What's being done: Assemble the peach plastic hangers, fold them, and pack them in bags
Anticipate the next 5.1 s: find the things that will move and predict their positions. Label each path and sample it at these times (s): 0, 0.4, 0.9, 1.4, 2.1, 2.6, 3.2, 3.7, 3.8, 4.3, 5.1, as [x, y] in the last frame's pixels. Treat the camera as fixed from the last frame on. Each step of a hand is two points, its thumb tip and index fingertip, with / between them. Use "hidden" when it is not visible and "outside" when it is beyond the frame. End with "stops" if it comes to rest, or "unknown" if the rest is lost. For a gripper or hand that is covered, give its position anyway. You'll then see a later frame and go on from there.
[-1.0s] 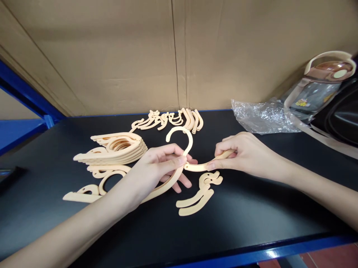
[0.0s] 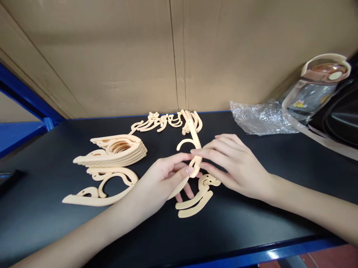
peach folding hanger with hook: [194, 168] [204, 160] [208, 152] [206, 153] [207, 154] [208, 155] [202, 153] stops
peach curved hanger clip: [198, 195] [198, 195] [198, 195] [198, 195] [198, 195] [198, 195] [201, 188] [197, 174] [194, 168] [199, 175] [172, 157]
peach curved hanger clip: [203, 204] [203, 204] [203, 204] [203, 204] [203, 204] [203, 204] [205, 199] [229, 228] stops
left hand: [199, 167]/[203, 162] [200, 182]/[207, 155] [187, 166]/[190, 165] [185, 166]/[192, 164] [184, 169]/[192, 166] [187, 168]/[194, 166] [200, 194]/[186, 200] [186, 172]/[184, 183] [195, 173]/[189, 172] [203, 184]/[193, 182] [175, 157]/[169, 168]
right hand: [203, 164]/[194, 155] [202, 168]/[200, 156] [211, 143]/[211, 141] [211, 144]/[208, 146] [211, 144]/[208, 148] [210, 144]/[205, 142] [215, 179]/[217, 181] [208, 161]/[210, 168] [205, 158]/[210, 169] [200, 167]/[206, 179] [206, 173]/[201, 169]

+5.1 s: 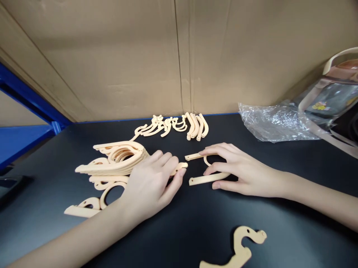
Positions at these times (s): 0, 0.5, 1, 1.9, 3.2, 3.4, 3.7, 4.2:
peach folding hanger with hook: [210, 167] [210, 170] [210, 171] [210, 173] [214, 175] [217, 175] [215, 175] [207, 175]
peach curved hanger clip: [177, 168] [188, 191] [184, 189] [187, 191] [171, 185] [199, 176] [203, 176] [195, 180]
left hand: [180, 168]/[174, 180] [195, 192]/[181, 204] [199, 192]/[179, 200] [200, 196]/[180, 200] [188, 198]/[189, 201] [178, 194]/[202, 194] [183, 194]/[200, 199] [188, 192]/[200, 188]
right hand: [214, 186]/[208, 180] [215, 190]/[207, 187] [217, 194]/[207, 188] [218, 196]/[207, 186] [219, 199]/[206, 182] [222, 201]/[202, 157] [219, 204]/[200, 156] [217, 189]/[199, 159]

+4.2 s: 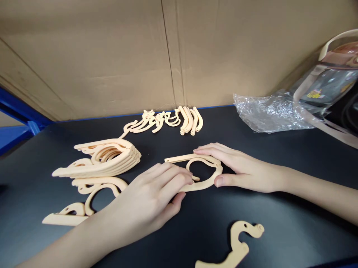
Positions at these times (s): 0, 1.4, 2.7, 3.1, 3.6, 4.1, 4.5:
peach folding hanger with hook: [200, 171] [167, 186] [155, 175] [155, 172] [154, 171] [155, 173] [156, 175]
peach curved hanger clip: [189, 177] [180, 162] [171, 165] [171, 163] [170, 162] [172, 163] [174, 164]
peach curved hanger clip: [238, 247] [238, 247] [220, 198] [218, 179] [213, 193] [207, 200] [206, 205]
left hand: [181, 191]/[194, 186] [166, 171]/[182, 166] [190, 210]/[185, 213] [194, 209]/[188, 206] [193, 204]/[191, 201] [196, 212]/[191, 206] [198, 217]/[192, 210]
right hand: [212, 186]/[193, 155] [218, 229]/[203, 217] [219, 199]/[226, 203] [215, 184]/[210, 186] [214, 197]/[210, 200] [213, 206]/[206, 196] [218, 206]/[206, 196]

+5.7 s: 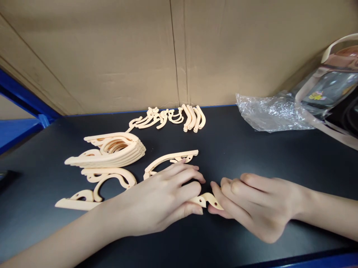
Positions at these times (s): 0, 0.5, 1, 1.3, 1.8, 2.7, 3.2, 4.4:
peach folding hanger with hook: [161, 168] [162, 168] [169, 164] [181, 167] [193, 175] [191, 174] [202, 184] [207, 181]
peach curved hanger clip: [180, 159] [180, 159] [184, 158] [196, 148] [204, 144] [197, 154] [210, 172] [189, 166]
peach curved hanger clip: [215, 203] [213, 206] [221, 189] [207, 180] [202, 196] [205, 189] [193, 167] [191, 189]
left hand: [201, 210]/[199, 204] [200, 211]/[194, 204] [192, 198]/[197, 197] [187, 197]/[198, 198] [206, 222]/[214, 223] [182, 171]/[188, 159] [181, 172]/[190, 168] [192, 193]/[201, 165]
right hand: [214, 210]/[214, 191] [212, 213]/[215, 196] [217, 206]/[223, 178] [213, 202]/[221, 182] [214, 242]/[208, 197] [223, 200]/[203, 187] [219, 161]/[206, 148] [215, 170]/[203, 150]

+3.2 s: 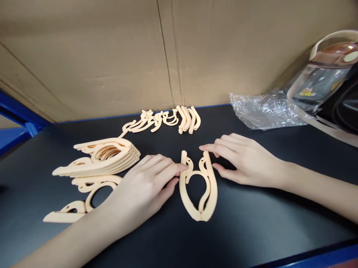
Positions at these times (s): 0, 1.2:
peach curved hanger clip: [206, 174] [184, 170]
peach curved hanger clip: [189, 170] [187, 194]
left hand: [176, 176]/[186, 172] [188, 198]/[196, 168]
right hand: [215, 163]/[201, 150] [210, 173]/[198, 152]

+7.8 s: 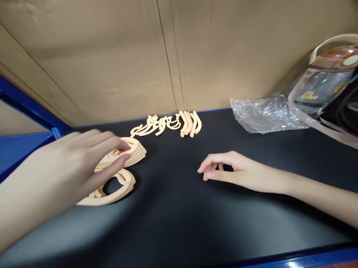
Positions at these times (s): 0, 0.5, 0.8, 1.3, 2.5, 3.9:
peach curved hanger clip: [162, 125] [163, 124] [168, 136] [181, 160] [202, 170] [193, 172]
peach curved hanger clip: hidden [153, 122] [156, 131] [165, 147] [191, 164] [193, 165]
right hand: [205, 177]/[200, 175] [205, 178]/[200, 178] [206, 177]/[200, 179] [204, 177]/[197, 176] [210, 158]/[197, 153] [206, 170]/[197, 163]

